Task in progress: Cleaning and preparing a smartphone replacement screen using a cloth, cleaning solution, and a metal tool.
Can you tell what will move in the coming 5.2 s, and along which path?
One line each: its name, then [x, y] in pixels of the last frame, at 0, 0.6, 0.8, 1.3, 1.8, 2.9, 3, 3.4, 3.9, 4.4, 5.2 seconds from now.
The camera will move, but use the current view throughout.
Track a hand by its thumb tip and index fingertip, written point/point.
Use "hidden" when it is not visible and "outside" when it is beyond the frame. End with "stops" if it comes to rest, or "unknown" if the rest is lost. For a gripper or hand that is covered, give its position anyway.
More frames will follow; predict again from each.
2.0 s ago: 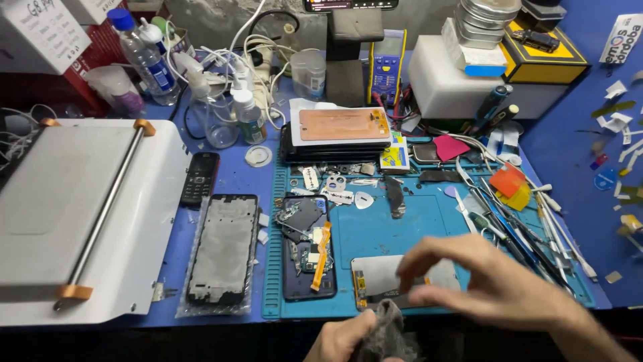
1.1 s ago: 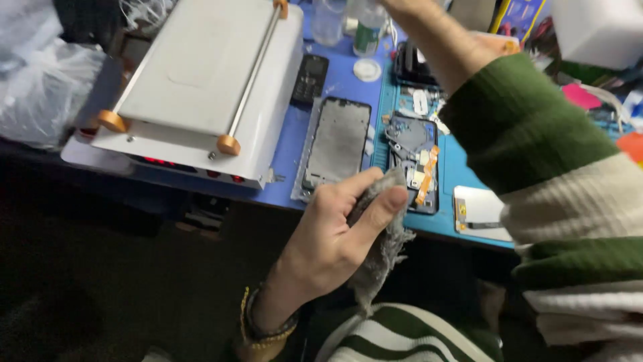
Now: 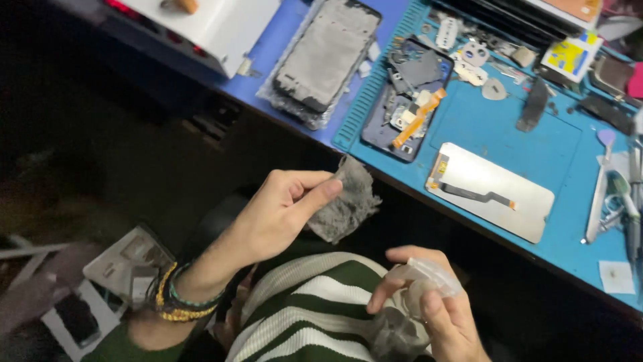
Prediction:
gray cleaning cloth: [345, 203] [294, 185] [300, 177] [317, 197] [324, 180] hidden hidden hidden hidden [431, 282] [534, 314]
clear spray bottle: [407, 312] [377, 239] [455, 217] outside outside outside outside outside outside hidden hidden
left hand: [337, 187]/[316, 218] [281, 171]/[265, 211] [287, 170]/[272, 200] [321, 189]/[324, 186] [323, 174]/[328, 173] outside [528, 361]/[525, 361] outside [409, 255]/[413, 211] [434, 263]/[437, 256] [497, 304]/[504, 295]
right hand: [427, 289]/[395, 251] [343, 222]/[331, 238] [459, 148]/[410, 124] outside outside [404, 204]/[405, 190] [405, 200]/[406, 185] [408, 179]/[411, 163] [404, 239]/[402, 229] [441, 288]/[430, 280] [563, 326]/[513, 323]

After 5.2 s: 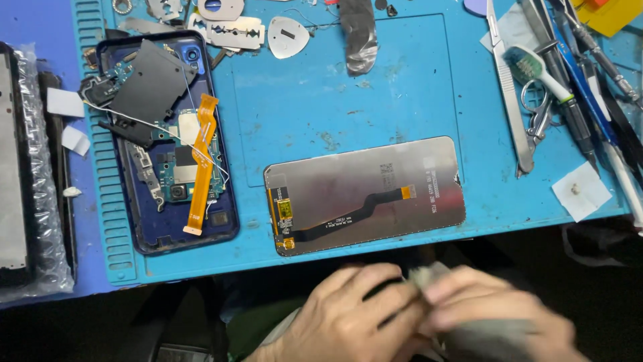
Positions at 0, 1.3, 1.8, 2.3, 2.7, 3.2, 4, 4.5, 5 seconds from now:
gray cleaning cloth: [457, 312] [475, 163] [487, 169] [484, 168] [491, 169] [482, 166] [458, 164] stops
left hand: [412, 320]/[417, 303] [417, 184]/[418, 179] [421, 178]/[414, 180] [427, 176]/[417, 178] [420, 177]/[417, 179] [422, 182]/[420, 179] [410, 177]/[417, 172] [408, 181]/[418, 178] [412, 179]/[416, 173]
right hand: [490, 326]/[441, 324] [477, 184]/[472, 156] [494, 189]/[488, 147] [495, 196]/[487, 149] [502, 194]/[494, 144] [495, 196]/[486, 145] [495, 183]/[455, 175] [496, 180]/[466, 180] [487, 172]/[462, 171]

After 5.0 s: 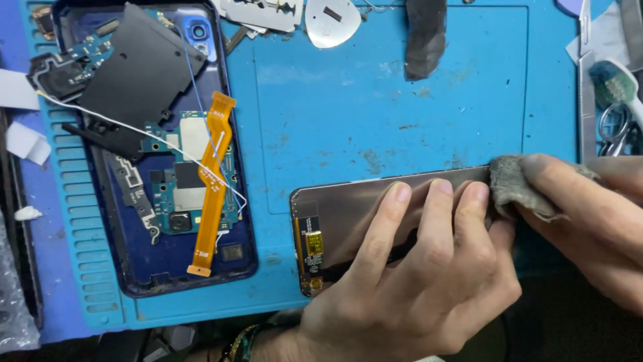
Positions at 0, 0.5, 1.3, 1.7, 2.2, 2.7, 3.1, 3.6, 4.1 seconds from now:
gray cleaning cloth: [518, 187] [520, 187] [527, 189] [506, 188] [506, 189] [515, 189] [520, 189] [593, 242] [543, 265]
left hand: [477, 220]/[490, 219] [477, 222]/[490, 221] [483, 221]/[483, 222] [466, 219]/[484, 215] [478, 233]/[489, 215] [481, 233]/[492, 218] [491, 236]/[496, 220] [494, 288]/[533, 289] [436, 330]/[447, 274]
right hand: [548, 202]/[521, 201] [523, 216]/[539, 169] [540, 212]/[544, 162] [540, 218]/[506, 198] [552, 225]/[511, 210] [552, 226]/[517, 199] [553, 230]/[522, 210] [596, 269]/[596, 211] [575, 298]/[553, 276]

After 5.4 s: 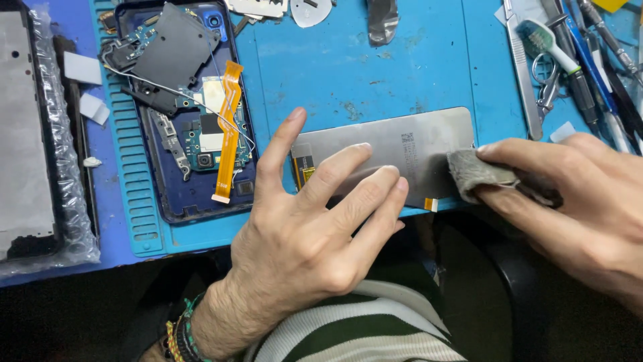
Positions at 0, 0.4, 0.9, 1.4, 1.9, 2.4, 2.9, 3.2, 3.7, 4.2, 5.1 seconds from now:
gray cleaning cloth: [480, 175] [458, 202] [460, 190] [458, 182] [446, 149] [451, 175] [529, 204] [517, 202] [501, 201] [474, 205] [427, 175]
left hand: [395, 203]/[401, 182] [391, 200]/[394, 206] [387, 203]/[383, 209] [387, 204]/[379, 209] [389, 203]/[385, 209] [390, 212]/[387, 215] [390, 206]/[387, 213] [395, 206]/[391, 210] [396, 209]/[392, 214] [401, 214]/[395, 211] [385, 233]/[388, 225]
right hand: [500, 202]/[483, 182] [513, 238]/[468, 213] [495, 224]/[477, 204] [476, 217]/[457, 185] [464, 182]/[443, 156] [472, 199]/[460, 179] [523, 215]/[510, 218] [522, 220]/[510, 210] [520, 228]/[511, 198] [507, 235]/[499, 209] unknown

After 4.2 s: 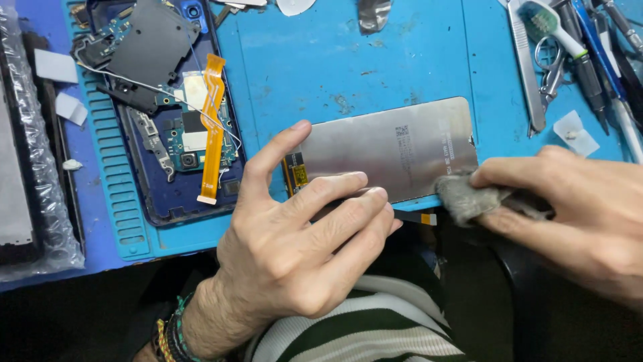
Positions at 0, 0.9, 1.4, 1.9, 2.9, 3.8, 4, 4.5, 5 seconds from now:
gray cleaning cloth: [472, 198] [413, 171] [377, 155] [358, 139] [574, 137] [517, 162] [558, 164] [573, 232] outside
replacement phone screen with flex cable: [382, 156] [382, 156] [382, 156] [382, 156] [382, 156] [419, 183] [409, 178] [481, 108] [421, 103]
left hand: [394, 209]/[388, 206] [377, 230]/[380, 221] [329, 228]/[338, 205] [347, 210]/[349, 200] [376, 208]/[314, 114] [373, 217]/[358, 138] [410, 245]/[296, 188] [523, 153]/[502, 119] [463, 125]/[452, 73]

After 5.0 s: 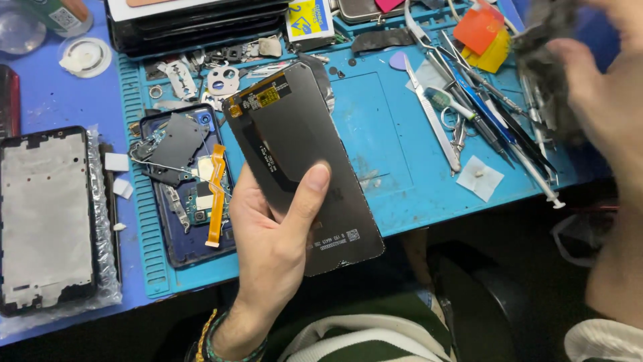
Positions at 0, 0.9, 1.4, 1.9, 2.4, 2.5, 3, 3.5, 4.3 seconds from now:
gray cleaning cloth: [551, 70] [548, 49] stops
replacement phone screen with flex cable: [303, 169] [319, 165] [355, 199] [355, 199] [361, 197] [363, 197] [399, 209] [351, 191] [310, 202]
thin metal pry tool: hidden [496, 85] [496, 85] [496, 85] [496, 85] [496, 85] [496, 85] [511, 81] [505, 138]
left hand: [319, 177]/[314, 151] [343, 224]/[278, 148] [360, 321]/[377, 259] [379, 226]/[338, 152] [386, 246]/[332, 166] [384, 246]/[335, 170] [379, 202]/[368, 200] [319, 198]/[237, 116] [357, 344]/[365, 298]
right hand: [561, 40]/[580, 0] [550, 125]/[558, 107] [540, 121]/[548, 99] [535, 129]/[545, 124] [548, 135]/[561, 122] [565, 134]/[578, 116] [588, 125]/[603, 101] [546, 98]/[542, 77] [498, 143]/[487, 134]

